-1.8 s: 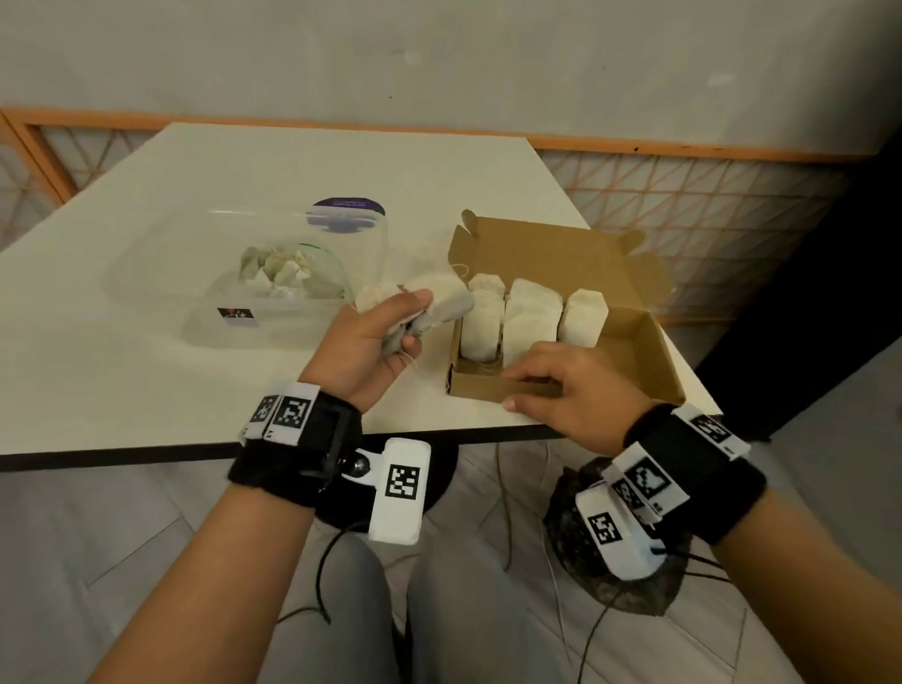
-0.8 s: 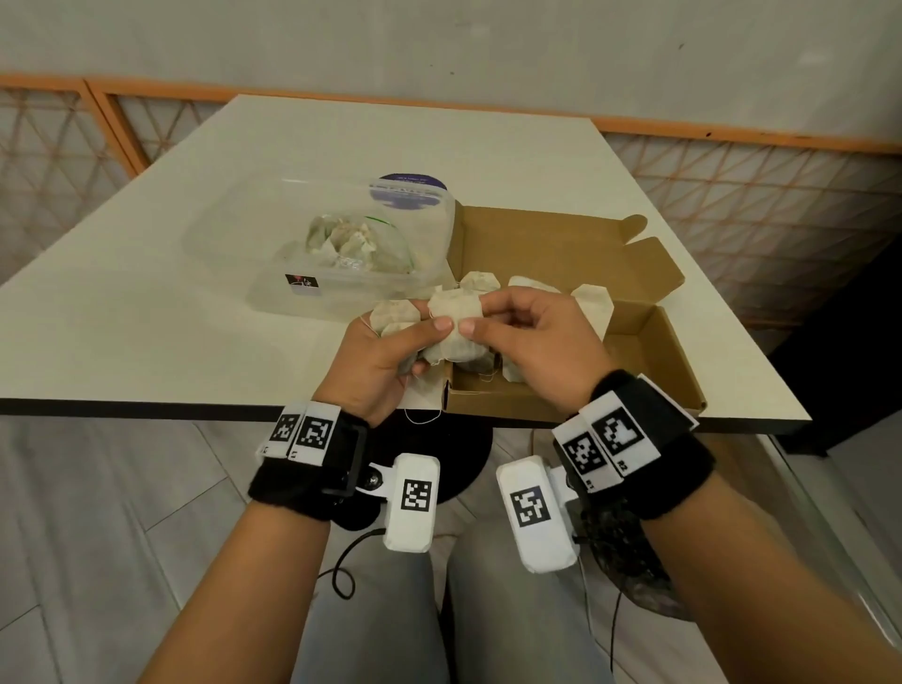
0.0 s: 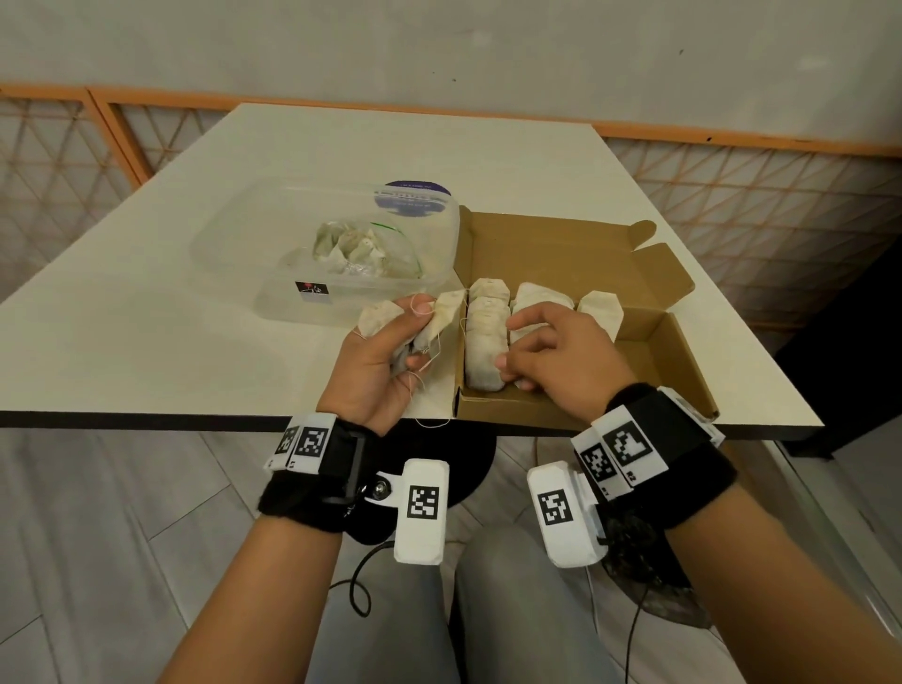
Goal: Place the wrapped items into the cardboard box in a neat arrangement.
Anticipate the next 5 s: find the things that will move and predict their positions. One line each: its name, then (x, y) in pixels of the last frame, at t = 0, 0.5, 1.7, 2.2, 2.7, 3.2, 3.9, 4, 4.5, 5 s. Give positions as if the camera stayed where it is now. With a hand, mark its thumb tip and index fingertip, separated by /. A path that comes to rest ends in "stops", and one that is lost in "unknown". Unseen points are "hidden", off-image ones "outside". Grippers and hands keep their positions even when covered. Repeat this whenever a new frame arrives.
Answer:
bunch of white tea bags: (413, 323) (408, 328) (433, 302) (451, 285) (466, 288) (475, 300) (481, 282) (487, 285) (479, 279) (511, 294)
white tea bag: hidden (453, 317) (481, 288) (519, 262) (519, 262) (516, 249) (553, 254) (558, 252) (551, 256) (574, 282)
left hand: (430, 309)/(427, 304) (426, 297)/(441, 302) (433, 246)/(458, 281) (481, 257)/(492, 271) (511, 259)/(513, 271) (492, 258)/(516, 270) (514, 244)/(518, 267) (530, 251)/(532, 275) (512, 250)/(520, 266) (547, 266)/(568, 284)
right hand: (498, 355)/(503, 329) (462, 306)/(469, 303) (497, 259)/(490, 253) (528, 229)/(519, 221) (529, 230)/(523, 224) (550, 248)/(538, 189) (543, 228)/(538, 219) (545, 224)/(539, 208) (571, 224)/(565, 215) (562, 247)/(563, 243)

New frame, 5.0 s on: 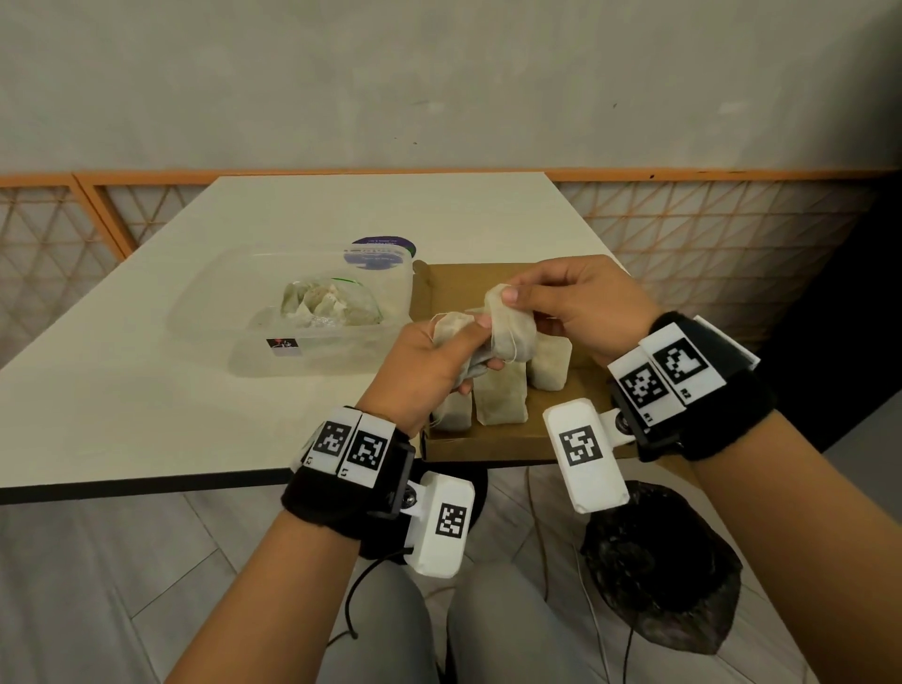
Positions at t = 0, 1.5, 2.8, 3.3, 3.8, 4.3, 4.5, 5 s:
bunch of white tea bags: (457, 338) (443, 333) (470, 341) (482, 334) (474, 354) (467, 321) (465, 321) (461, 339)
white tea bag: (510, 324) (551, 369) (556, 385) stops
white tea bag: hidden hidden hidden (472, 342) (497, 324) (505, 335) (494, 349) (514, 338)
left hand: (486, 312)/(505, 326) (477, 311)/(479, 314) (462, 303)/(502, 309) (463, 299)/(506, 308) (474, 330)/(498, 303) (476, 324)/(484, 303) (482, 324)/(481, 313) (460, 303)/(461, 309)
right hand: (498, 294)/(497, 291) (560, 346)/(555, 341) (508, 343)/(522, 319) (477, 348)/(482, 342) (501, 333)/(502, 329) (510, 331)/(511, 327) (497, 338)/(510, 319) (529, 321)/(527, 320)

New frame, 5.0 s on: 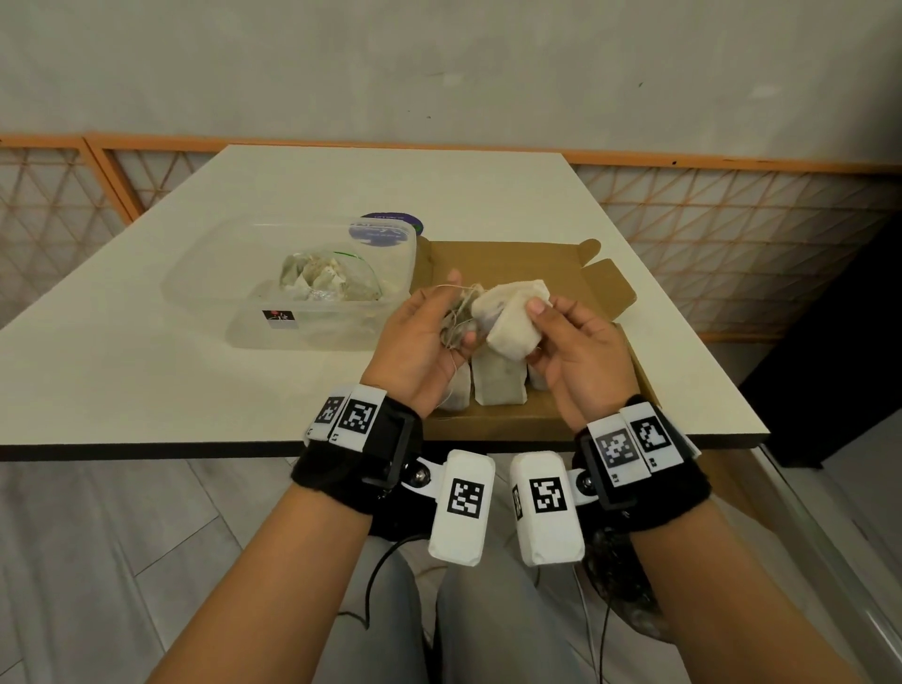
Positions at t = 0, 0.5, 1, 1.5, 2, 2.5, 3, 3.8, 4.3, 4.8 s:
bunch of white tea bags: (459, 319) (471, 337) (468, 325) (449, 286) (485, 329) (491, 335) (449, 311) (447, 330) hidden hidden
white tea bag: (513, 320) (527, 333) (518, 336) (541, 355) (511, 379) (511, 379) (511, 379) (563, 353) (549, 357) (548, 356)
white tea bag: hidden hidden hidden hidden (549, 319) (544, 339) (480, 284) (480, 309) (484, 314) (487, 312)
left hand: (460, 281)/(461, 288) (506, 298)/(506, 317) (518, 310)/(512, 313) (483, 253)/(479, 254) (536, 319)/(525, 318) (533, 336)/(522, 344) (472, 289)/(464, 298) (473, 310)/(465, 317) (476, 315)/(468, 322) (478, 315)/(471, 321)
right hand: (531, 304)/(529, 302) (526, 309)/(522, 292) (534, 303)/(527, 303) (542, 348)/(539, 328) (553, 307)/(549, 298) (545, 311)/(542, 299) (547, 355)/(539, 347) (574, 341)/(573, 345) (592, 329)/(584, 328) (563, 359)/(540, 340)

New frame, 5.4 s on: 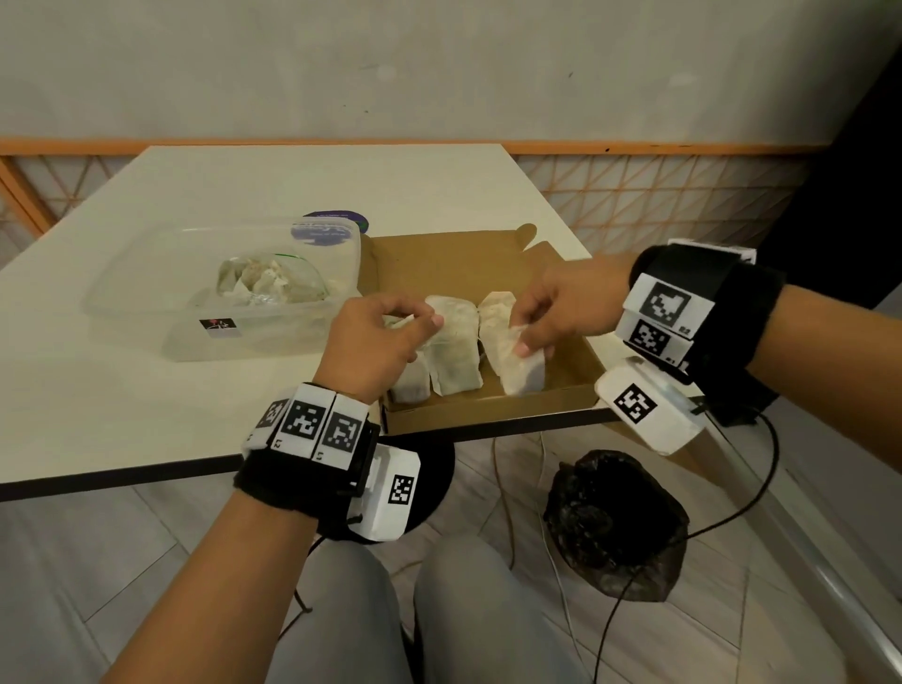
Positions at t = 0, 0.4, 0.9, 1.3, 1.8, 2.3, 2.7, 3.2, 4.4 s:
bunch of white tea bags: (402, 324) (400, 324) (400, 326) (400, 326) (398, 327) (411, 314) (441, 340) (423, 314) (439, 328)
white tea bag: (520, 361) (508, 347) (506, 351) (505, 349) (504, 348) (500, 354) stops
white tea bag: hidden hidden hidden hidden hidden hidden hidden (485, 296) (480, 323)
left hand: (441, 311)/(438, 316) (438, 312)/(436, 316) (436, 314)/(434, 318) (436, 314)/(434, 320) (436, 314)/(434, 320) (413, 268)/(422, 293) (460, 308)/(470, 308) (413, 302)/(439, 295) (464, 324)/(472, 304)
right hand: (509, 352)/(510, 353) (505, 339)/(499, 330) (531, 381)/(523, 377) (523, 371)/(512, 370) (523, 375)/(511, 356) (509, 327)/(504, 302) (448, 317)/(451, 318) (482, 294)/(480, 291) (475, 307)/(439, 272)

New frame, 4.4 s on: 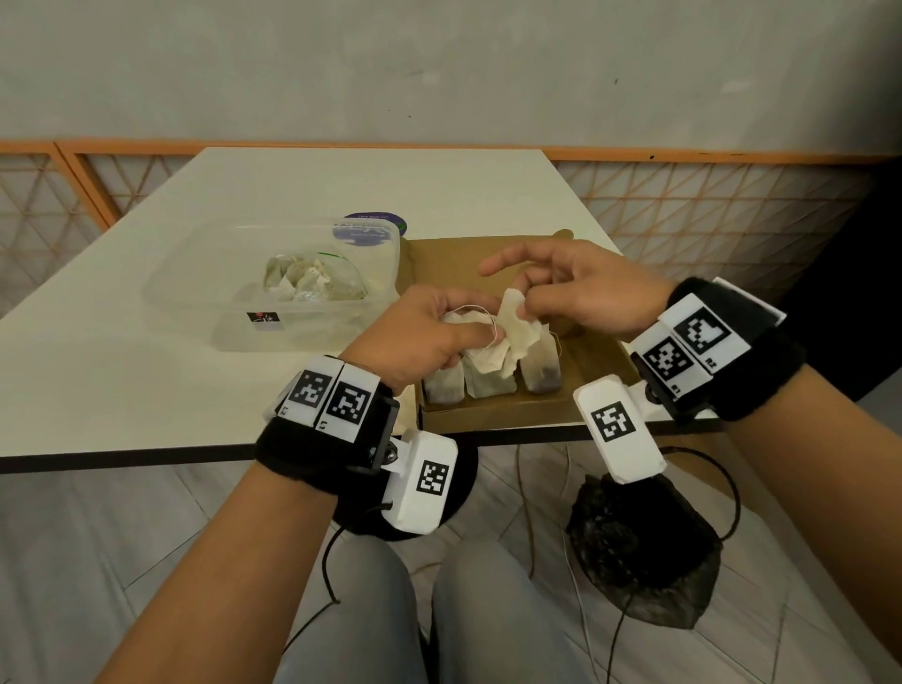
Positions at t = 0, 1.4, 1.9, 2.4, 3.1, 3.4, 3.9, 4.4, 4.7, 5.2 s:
bunch of white tea bags: (474, 331) (435, 335) (456, 319) (456, 303) (458, 309) hidden hidden hidden hidden hidden
white tea bag: (516, 329) (493, 373) stops
white tea bag: hidden hidden (479, 303) (516, 302) (486, 319) (490, 305) (472, 288) (485, 316) (493, 323) (485, 307)
left hand: (499, 329)/(508, 310) (430, 323)/(439, 316) (460, 301)/(472, 296) (449, 279)/(469, 265) (462, 277)/(483, 272) (464, 275)/(463, 265) (467, 287)/(468, 277) (489, 312)/(488, 316) (498, 319)/(492, 331) (485, 306)/(491, 304)
right hand: (511, 313)/(477, 277) (501, 391)/(493, 402) (472, 304)/(480, 324) (522, 274)/(522, 283) (484, 286)/(479, 292) (492, 276)/(493, 286) (515, 270)/(494, 261) (500, 275)/(496, 271) (476, 291)/(460, 285) (488, 276)/(482, 279)

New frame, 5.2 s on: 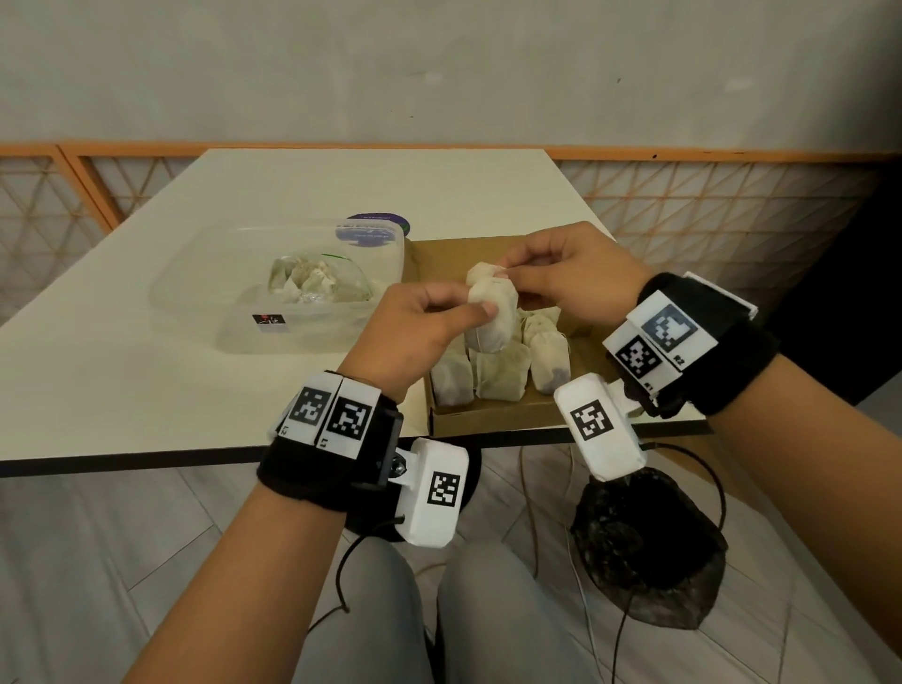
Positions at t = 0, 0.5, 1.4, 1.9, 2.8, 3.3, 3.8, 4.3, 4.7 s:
white tea bag: (492, 309) (486, 309) (503, 324) (499, 337) (461, 382) (457, 384) (457, 384) hidden hidden
left hand: (492, 307)/(498, 305) (430, 306)/(431, 285) (428, 331)/(415, 335) (472, 314)/(445, 350) (429, 368)/(428, 337) (429, 365)/(431, 333) (418, 322)/(413, 300) (281, 250)/(278, 239) (301, 293)/(308, 278)
right hand: (494, 277)/(488, 280) (492, 288)/(497, 290) (517, 307)/(519, 310) (517, 323)/(516, 328) (461, 365)/(466, 362) (487, 353)/(473, 360) (470, 361)/(453, 344) (322, 294)/(361, 293) (341, 264)/(361, 279)

